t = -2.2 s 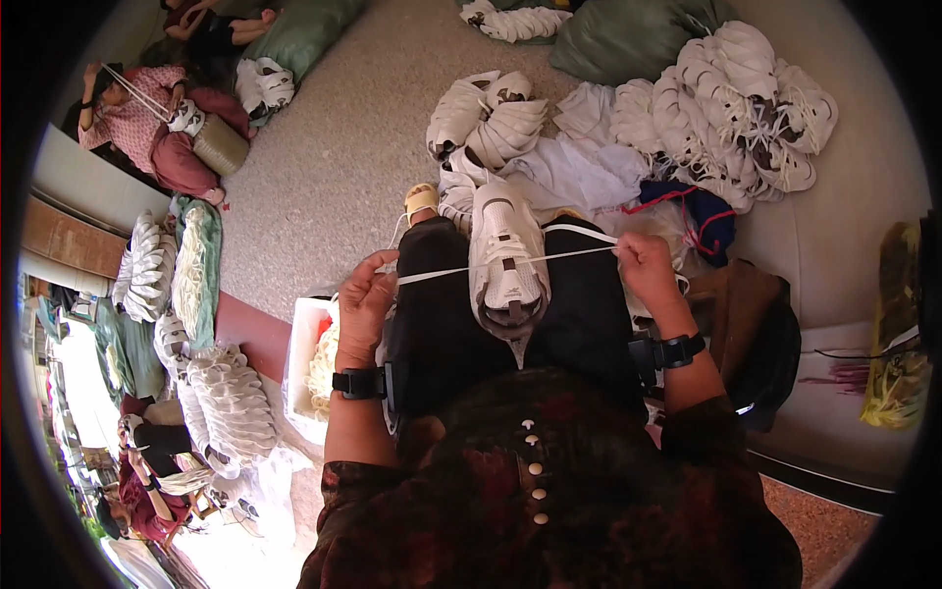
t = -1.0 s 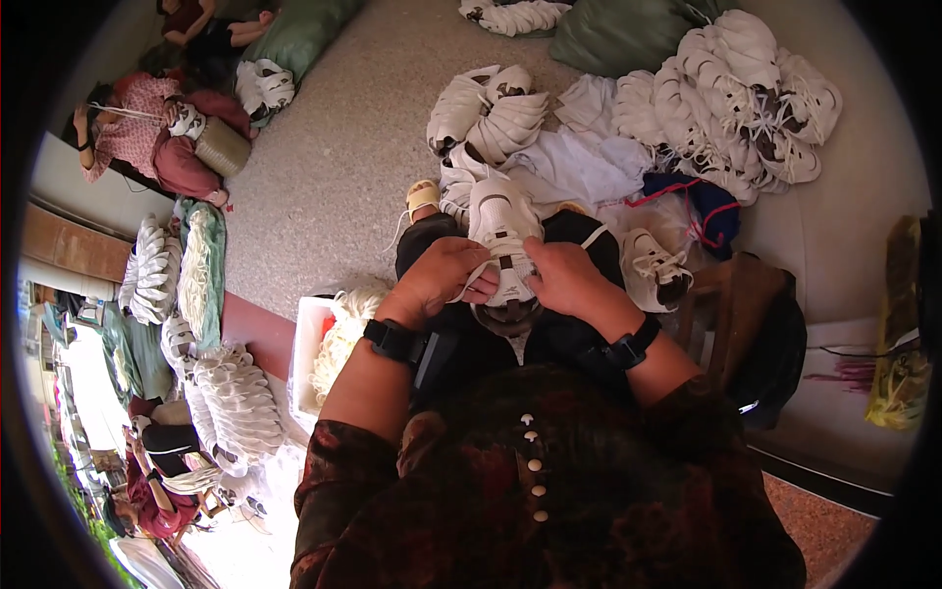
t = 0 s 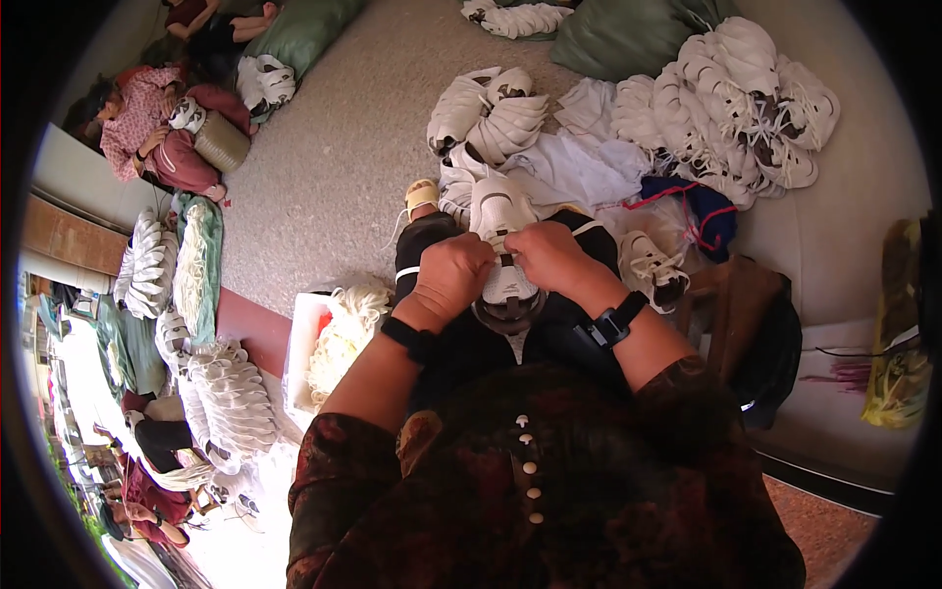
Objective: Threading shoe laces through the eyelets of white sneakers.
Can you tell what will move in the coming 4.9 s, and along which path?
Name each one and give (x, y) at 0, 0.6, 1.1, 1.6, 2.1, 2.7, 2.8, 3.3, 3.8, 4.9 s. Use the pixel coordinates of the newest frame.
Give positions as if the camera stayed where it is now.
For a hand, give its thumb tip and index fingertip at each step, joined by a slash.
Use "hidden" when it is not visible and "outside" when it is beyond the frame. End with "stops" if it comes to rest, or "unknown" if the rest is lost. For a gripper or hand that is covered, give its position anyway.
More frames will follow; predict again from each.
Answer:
left hand: (490, 259)/(487, 261) (492, 265)/(490, 261) (493, 266)/(489, 261) (495, 265)/(492, 261) (498, 263)/(494, 260) (475, 246)/(473, 249) (450, 242)/(449, 242) (482, 272)/(486, 263) (479, 263)/(489, 247) (496, 264)/(497, 261)
right hand: (521, 255)/(518, 252) (525, 248)/(524, 239) (529, 241)/(527, 233) (530, 257)/(533, 256) (529, 236)/(529, 232) (529, 249)/(534, 241) (528, 254)/(533, 239) (534, 256)/(537, 251) (535, 251)/(533, 244) (547, 261)/(550, 259)

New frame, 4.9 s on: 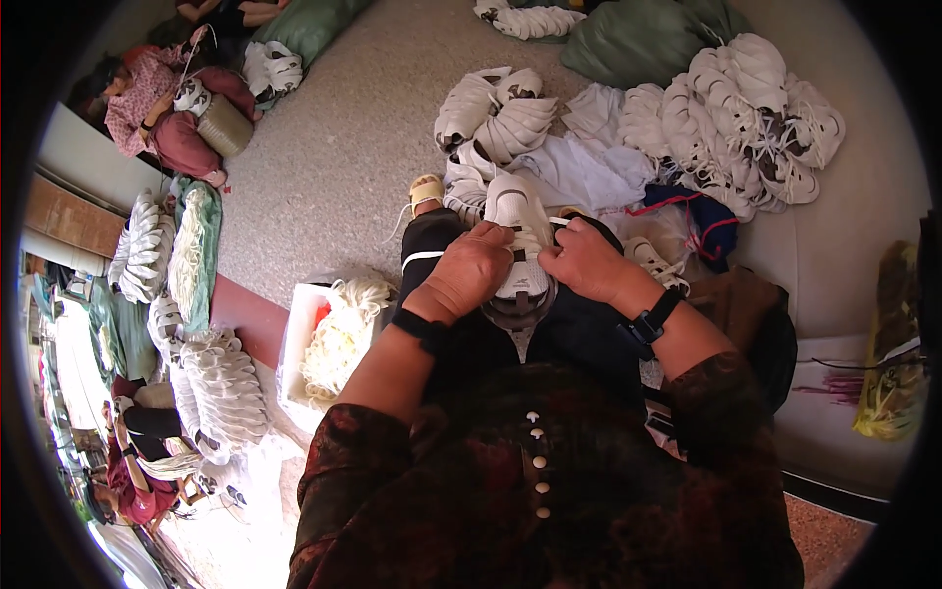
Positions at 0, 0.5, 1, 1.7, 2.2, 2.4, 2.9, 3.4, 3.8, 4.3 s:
left hand: (505, 264)/(505, 260) (439, 269)/(438, 263) (280, 323)/(280, 325) (347, 317)/(345, 327) (481, 265)/(473, 269) (480, 267)/(472, 270) (481, 268)/(473, 271) (479, 249)/(471, 257) (484, 254)/(475, 259) (502, 270)/(489, 269)
right hand: (555, 262)/(558, 260) (635, 252)/(633, 254) (704, 240)/(705, 242) (706, 235)/(711, 237) (540, 249)/(550, 250) (546, 251)/(554, 256) (544, 260)/(546, 259) (553, 262)/(554, 256) stops

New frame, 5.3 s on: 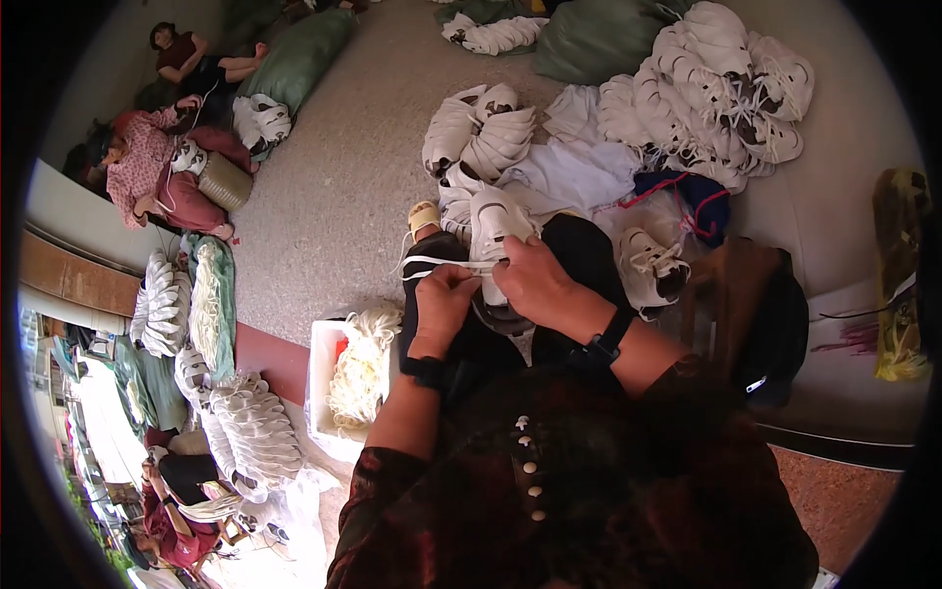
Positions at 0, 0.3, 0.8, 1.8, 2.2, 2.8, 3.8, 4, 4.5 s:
white shoelace: (478, 264) (509, 251) (521, 249) (508, 244) (502, 254) (505, 256) stops
left hand: (475, 279)/(470, 277) (510, 280)/(508, 277) (521, 265)/(520, 263) (518, 267)/(514, 268) (483, 279)/(478, 277) (503, 278)/(499, 274) (349, 343)/(345, 347) (380, 340)/(377, 341) (525, 287)/(529, 291)
right hand: (511, 278)/(514, 274) (543, 262)/(544, 260) (535, 277)/(538, 269) (536, 268)/(538, 265) (537, 284)/(532, 276) (535, 293)/(528, 286) (677, 231)/(671, 225) (643, 236)/(646, 233) (546, 258)/(553, 268)

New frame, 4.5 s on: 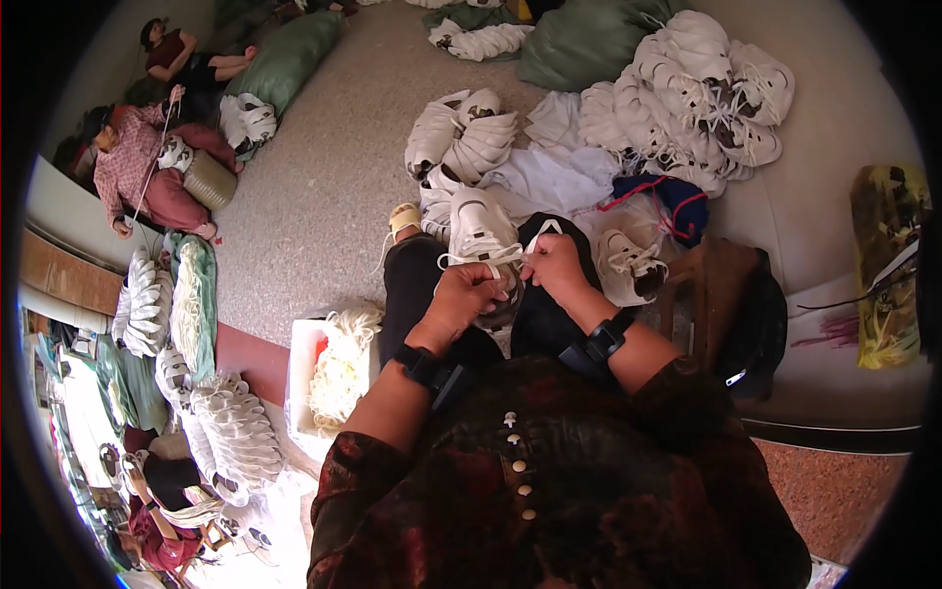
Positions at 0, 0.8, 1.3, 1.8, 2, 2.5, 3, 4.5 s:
left hand: (503, 283)/(507, 286) (501, 274)/(505, 275) (508, 271)/(499, 273) (442, 288)/(442, 289) (446, 276)/(445, 274) (457, 266)/(453, 269) (461, 286)/(454, 276) (424, 284)/(420, 274)
right hand: (523, 255)/(531, 265) (516, 270)/(524, 269) (520, 276)/(520, 277) (492, 273)/(497, 275) (477, 283)/(474, 287) (478, 285)/(470, 287) (501, 308)/(494, 309) (511, 311)/(499, 292)

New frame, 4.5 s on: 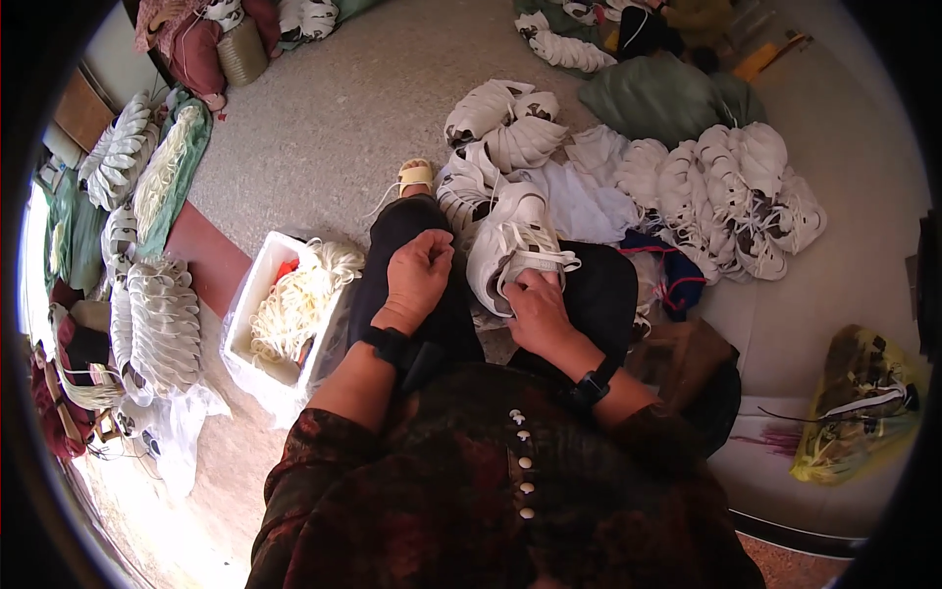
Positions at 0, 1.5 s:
white sneaker upper: (514, 250) (598, 234)
white shoelace: (531, 253) (633, 239)
left hand: (445, 253)/(446, 241) (452, 232)/(435, 201)
right hand: (517, 315)/(516, 292) (575, 295)/(591, 268)

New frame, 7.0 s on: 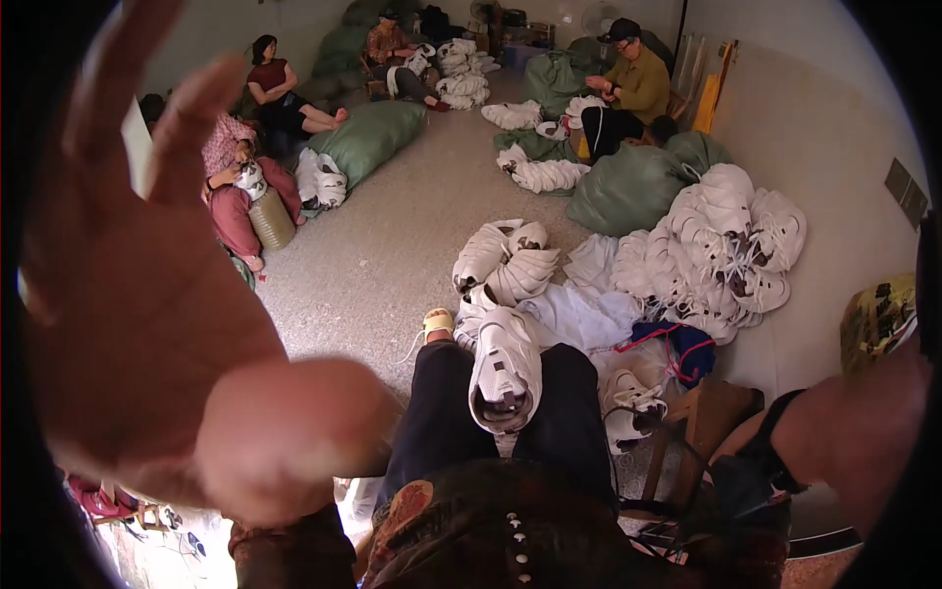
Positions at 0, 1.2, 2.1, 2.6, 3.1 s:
left hand: (325, 264)/(207, 60) (483, 390)/(481, 373) (375, 429)/(376, 427) stops
right hand: (881, 473)/(922, 304) (539, 391)/(542, 374) (581, 384)/(579, 372) (574, 388)/(573, 377) (574, 396)/(573, 383)

